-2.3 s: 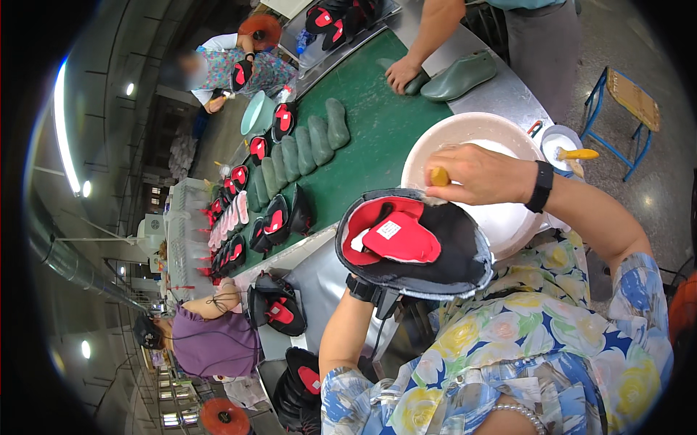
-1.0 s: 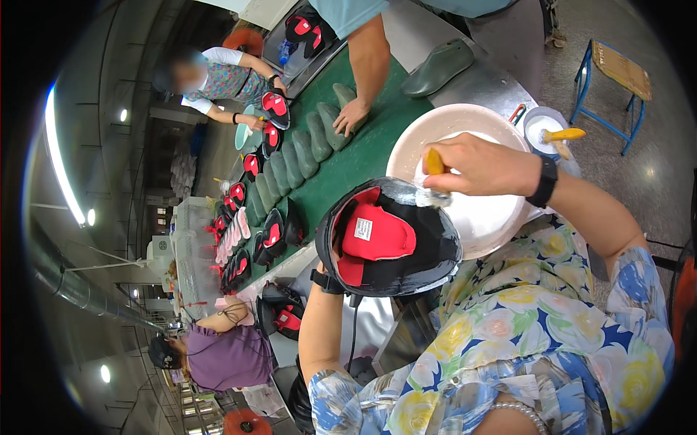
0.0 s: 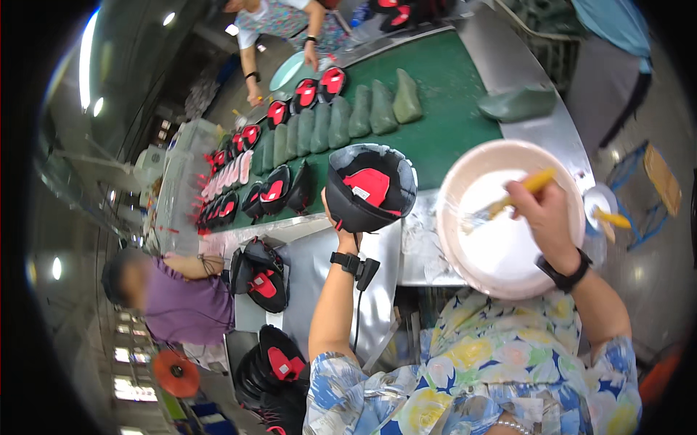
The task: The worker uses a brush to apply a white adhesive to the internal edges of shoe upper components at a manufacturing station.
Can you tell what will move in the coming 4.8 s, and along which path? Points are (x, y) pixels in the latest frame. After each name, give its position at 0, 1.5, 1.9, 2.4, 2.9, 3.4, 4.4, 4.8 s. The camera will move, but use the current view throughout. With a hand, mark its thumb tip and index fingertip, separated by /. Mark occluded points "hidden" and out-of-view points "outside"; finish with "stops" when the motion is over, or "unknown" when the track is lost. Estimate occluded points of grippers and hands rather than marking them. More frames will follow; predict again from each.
yellow-handled glue brush: (510, 199) (515, 239) (500, 274) (493, 262) (485, 250) (458, 266) (447, 228) (437, 243)
black and red shoe upper: (370, 187) (295, 191) stops
black and red shoe upper: hidden (213, 241) (508, 153) (607, 189) (597, 207) stops
black and red shoe upper: hidden hidden hidden hidden hidden (319, 387) (316, 285) (280, 246)
left hand: (336, 203)/(327, 192) (242, 258)/(224, 250) (483, 232)/(496, 187) (616, 243)/(626, 201) (472, 186)/(474, 130) (317, 378)/(319, 359) (302, 293)/(309, 274) (263, 263)/(249, 238)
right hand: (501, 186)/(504, 191) (509, 234)/(514, 234) (486, 284)/(499, 274) (481, 267)/(484, 251) (484, 248)/(485, 242) (464, 254)/(465, 249) (442, 227)/(454, 223) (437, 255)/(445, 243)

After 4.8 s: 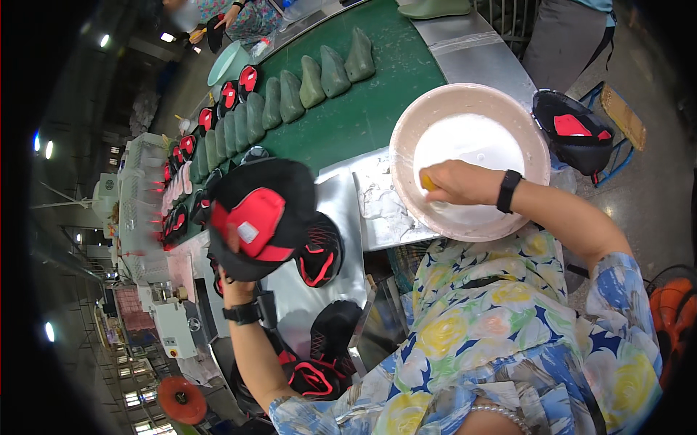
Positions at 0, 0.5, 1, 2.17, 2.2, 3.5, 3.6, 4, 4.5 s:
yellow-handled glue brush: (428, 182) (463, 101) (466, 127) (471, 144) (474, 142) (485, 129) (485, 143) (491, 152) (448, 158)
black and red shoe upper: (261, 217) (393, 176) (400, 131) (432, 206) (435, 205) (306, 160) (287, 163) (269, 161) (277, 151)
left hand: (246, 240)/(227, 215) (351, 162)/(347, 139) (331, 155)/(325, 129) (387, 195)/(392, 176) (389, 194)/(395, 177) (277, 185)/(277, 174) (272, 182)/(273, 173) (270, 189)/(260, 181) (328, 257)/(333, 227)
right hand: (430, 193)/(436, 180) (464, 104)/(467, 90) (463, 110)/(473, 121) (464, 150)/(466, 136) (464, 149)/(466, 136) (484, 135)/(488, 124) (487, 145)/(491, 134) (495, 152)/(496, 141) (452, 161)/(455, 154)

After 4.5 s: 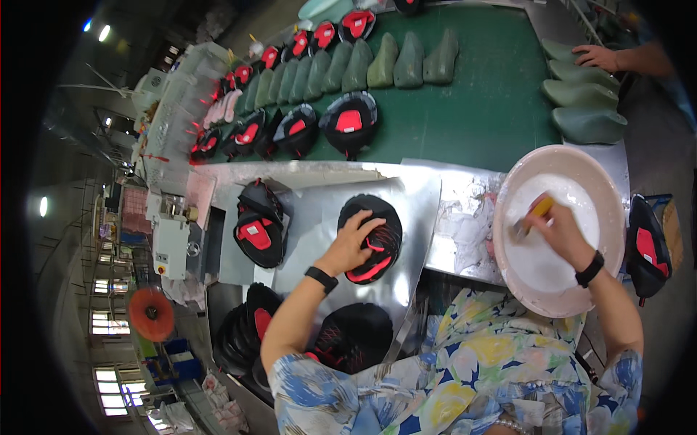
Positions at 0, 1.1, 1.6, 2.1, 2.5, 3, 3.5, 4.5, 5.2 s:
yellow-handled glue brush: (531, 216) (588, 224) (621, 230) (588, 218) (571, 212) (603, 228) (571, 286) (595, 232) (595, 235)
black and red shoe upper: (369, 237) (524, 196) hidden hidden hidden hidden hidden (359, 129) (356, 127)
left hand: (364, 251)/(382, 225) (491, 191)/(497, 154) unknown
right hand: (534, 221)/(539, 215) (594, 215)/(591, 215) (623, 235)/(625, 220) (579, 227)/(590, 215) (563, 224)/(570, 215) (601, 236)/(602, 221) (571, 290)/(581, 277) (600, 231)/(603, 225) (604, 229)/(602, 224)

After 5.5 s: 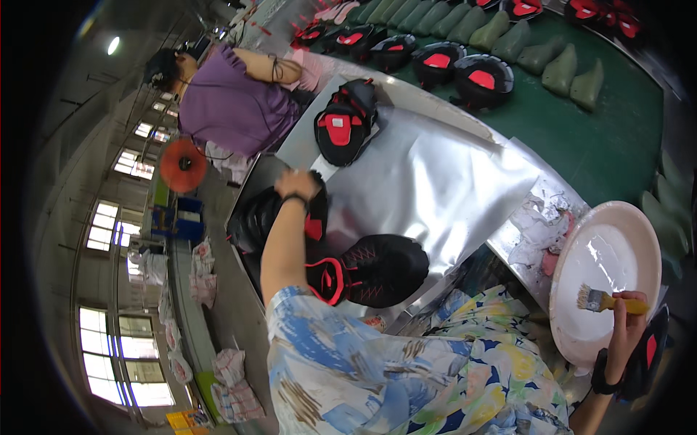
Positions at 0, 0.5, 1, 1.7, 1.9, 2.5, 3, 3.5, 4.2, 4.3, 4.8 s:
yellow-handled glue brush: (610, 302) (597, 311) (607, 258) (664, 269) (655, 279) (634, 295) (624, 297) (639, 290) (630, 304) (622, 306) (618, 318)
black and red shoe upper: (308, 209) (469, 198) (496, 221) (650, 333) (666, 341) hidden (608, 379) (615, 353) (559, 135) (523, 110) (492, 91)
left hand: (318, 174)/(303, 153) (491, 150)/(482, 133) (448, 206)/(481, 193) (569, 168)/(577, 148) (589, 174)/(592, 150) (591, 190)/(610, 162) (565, 260)/(588, 235) (557, 239)/(572, 219) (493, 118)/(494, 103) (485, 105)/(484, 95) (470, 101)/(465, 94)
right hand: (622, 299)/(622, 294) (604, 312)/(608, 309) (601, 259)/(606, 258) (661, 270)/(666, 266) (657, 275)/(658, 277) (636, 293)/(639, 288) (615, 300)/(627, 296) (633, 300)/(644, 296) (634, 304)/(638, 303) (626, 307)/(630, 307) (623, 316)/(628, 315)

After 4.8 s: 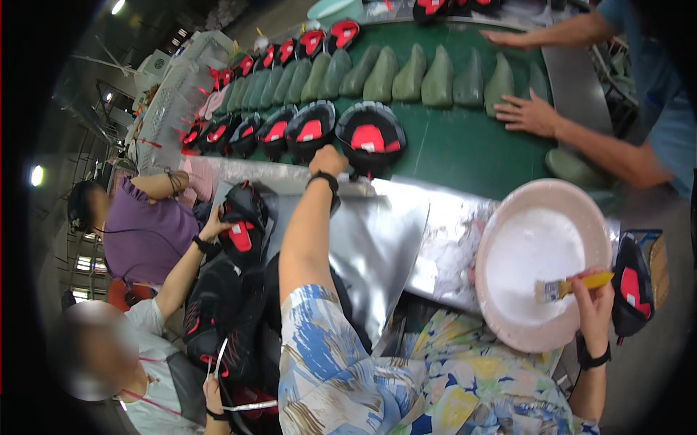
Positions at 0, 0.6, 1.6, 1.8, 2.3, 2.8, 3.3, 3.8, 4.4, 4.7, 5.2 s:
yellow-handled glue brush: (571, 286) (556, 293) (539, 301) (536, 302) (499, 247) (496, 270) (491, 273) (574, 239) (540, 273) (573, 274) (531, 272)
stack of black shoe uppers: (284, 292) (284, 292) (296, 269) (344, 250) (372, 311) (427, 391) stops
black and red shoe upper: hidden hidden hidden hidden (386, 278) (359, 276) (304, 266) (472, 279) (536, 252) (475, 254) (475, 318)
left hand: (338, 162)/(332, 157) (326, 300)/(338, 251) (294, 217)/(277, 185) (345, 198)/(326, 180) (367, 272)/(374, 238) (365, 272)/(377, 245) (277, 225)/(287, 191) (409, 221)/(419, 190) (446, 220)/(433, 177) (425, 218)/(426, 182) (455, 284)/(464, 245)
right hand: (575, 282)/(580, 277) (563, 289)/(565, 282) (545, 298)/(547, 288) (541, 298)/(545, 290) (490, 263)/(501, 246) (488, 283)/(498, 269) (494, 283)/(499, 273) (569, 245)/(579, 232) (545, 268)/(542, 265) (574, 279)/(578, 263) (521, 283)/(537, 272)

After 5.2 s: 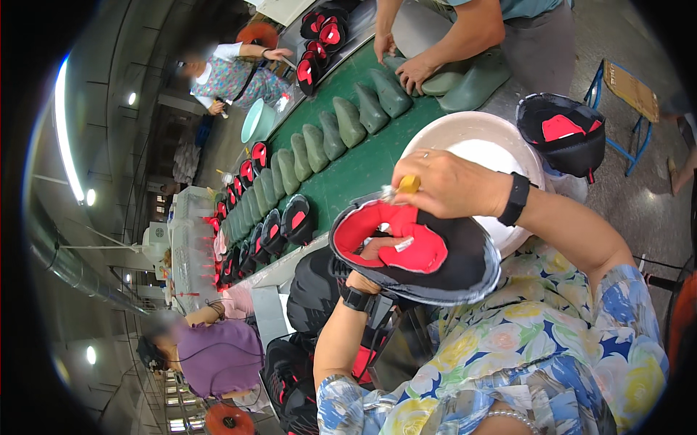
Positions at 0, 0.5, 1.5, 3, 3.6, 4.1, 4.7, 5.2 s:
yellow-handled glue brush: (403, 188) (416, 180) (466, 188) (473, 166) (445, 204) (426, 133) (441, 152) (434, 143)
black and red shoe upper: (414, 248) (392, 242) (305, 204) (300, 203) stops
black and red shoe upper: hidden hidden (345, 272) (341, 269) (251, 272) (371, 195) (361, 158) (381, 187)
left hand: (408, 238)/(400, 209) (374, 227)/(371, 214) (302, 211)/(298, 207) (378, 257)/(365, 241) (238, 275)/(231, 257) (335, 199)/(340, 173) (381, 197)/(371, 171) (346, 192)/(357, 173)
right hand: (403, 200)/(408, 185) (413, 195)/(417, 175) (466, 185)/(471, 179) (474, 169)/(479, 162) (448, 218)/(449, 205) (424, 145)/(433, 129) (431, 148)/(448, 148) (432, 146)/(437, 133)

